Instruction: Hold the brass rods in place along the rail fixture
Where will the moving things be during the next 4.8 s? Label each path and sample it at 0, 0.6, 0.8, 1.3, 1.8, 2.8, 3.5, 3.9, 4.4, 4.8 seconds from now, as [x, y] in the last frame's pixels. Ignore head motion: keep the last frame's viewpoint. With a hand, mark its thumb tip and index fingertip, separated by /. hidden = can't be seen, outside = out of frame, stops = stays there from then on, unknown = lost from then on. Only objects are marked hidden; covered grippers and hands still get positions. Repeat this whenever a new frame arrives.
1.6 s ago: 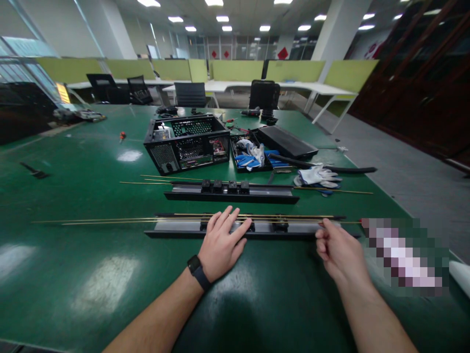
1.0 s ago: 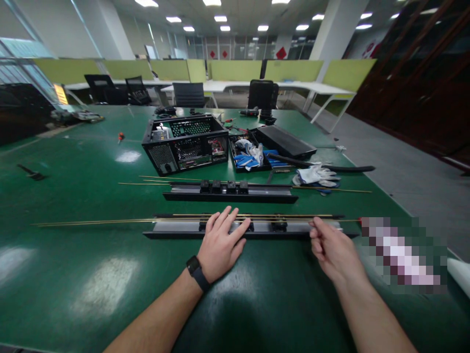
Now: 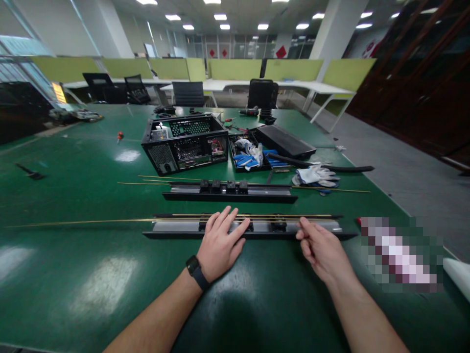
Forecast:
long thin brass rod: [178, 221] [162, 221] [158, 221] [144, 221] [138, 219] [147, 217] [153, 217] [157, 217] [151, 223] [151, 223]
right hand: [303, 217]/[302, 225] [306, 217]/[306, 224] [301, 218]/[299, 225] [302, 217]/[300, 225] [294, 218]/[291, 227] [290, 219]/[288, 224] [312, 217]/[314, 226] [321, 216]/[322, 225] [282, 224]/[291, 229] [278, 226]/[287, 229]

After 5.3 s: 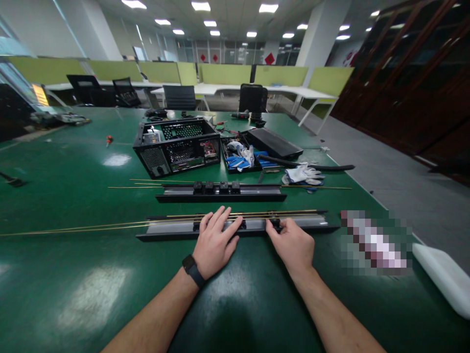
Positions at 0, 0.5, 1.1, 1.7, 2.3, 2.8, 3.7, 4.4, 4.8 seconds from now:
long thin brass rod: [145, 226] [153, 224] [181, 222] [204, 220] [217, 220] [228, 220] [258, 216] [274, 216] [286, 216]
right hand: [271, 220]/[279, 227] [282, 216]/[283, 227] [304, 210]/[302, 219] [299, 211]/[297, 219] [301, 211]/[301, 219] [300, 212]/[300, 219] [299, 211]/[298, 218] [310, 209]/[310, 217] [304, 211]/[305, 219]

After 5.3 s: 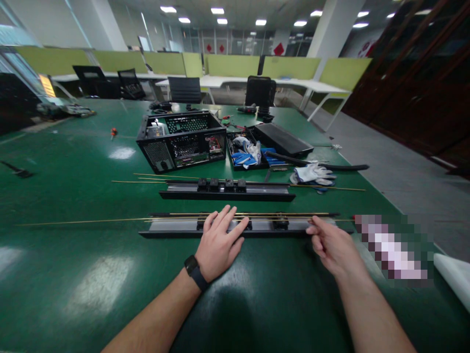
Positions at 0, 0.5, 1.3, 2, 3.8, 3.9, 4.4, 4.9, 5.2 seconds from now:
long thin brass rod: [305, 220] [317, 221] [321, 220] [320, 220] [321, 220] [316, 220] [317, 221] [304, 221] [280, 220]
right hand: [312, 216]/[313, 221] [327, 215]/[329, 222] [329, 215]/[333, 223] [312, 216]/[313, 222] [319, 215]/[319, 222] [311, 215]/[311, 222] [319, 215]/[318, 221] [326, 215]/[325, 221] [307, 216]/[306, 223]

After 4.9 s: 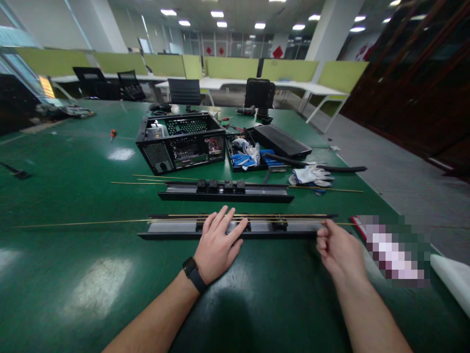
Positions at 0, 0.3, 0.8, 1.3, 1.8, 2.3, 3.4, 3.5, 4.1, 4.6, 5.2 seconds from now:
long thin brass rod: [303, 223] [279, 221] [252, 221] [233, 221] [220, 221] [204, 221] [176, 220] [176, 221] [162, 221] [148, 221] [138, 222]
right hand: [324, 216]/[324, 222] [306, 217]/[304, 224] [302, 219]/[300, 226] [302, 218]/[301, 226] [306, 216]/[304, 225] [311, 216]/[309, 224] [302, 217]/[299, 225] [309, 216]/[306, 224] [307, 216]/[305, 224] [304, 217]/[301, 224] [298, 219]/[296, 227]

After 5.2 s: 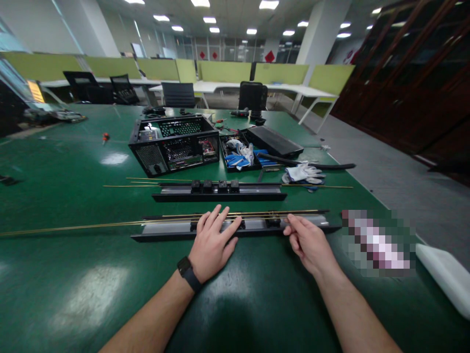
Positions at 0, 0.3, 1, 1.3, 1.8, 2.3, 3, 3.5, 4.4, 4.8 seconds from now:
long thin brass rod: [131, 224] [127, 223] [126, 225] [129, 225] [125, 226] [144, 225] [157, 223] [175, 221] [213, 220] [225, 220]
right hand: [289, 214]/[288, 223] [287, 214]/[285, 221] [288, 215]/[283, 221] [294, 212]/[285, 217] [284, 216]/[284, 222] [301, 212]/[302, 219] [295, 213]/[292, 220] [297, 211]/[294, 220] [309, 209]/[307, 218] [309, 210]/[309, 219]

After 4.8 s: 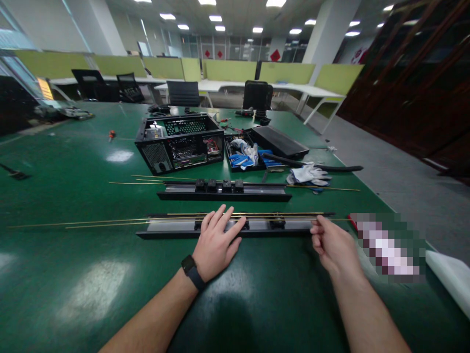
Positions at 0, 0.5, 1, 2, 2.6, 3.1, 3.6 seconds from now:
long thin brass rod: [229, 220] [238, 220] [257, 219] [277, 221] [293, 220] [307, 221] [314, 220]
right hand: [315, 212]/[314, 221] [319, 212]/[318, 221] [317, 212]/[317, 222] [304, 214]/[307, 224] [306, 214]/[311, 223] [310, 213]/[309, 220] [316, 214]/[319, 221]

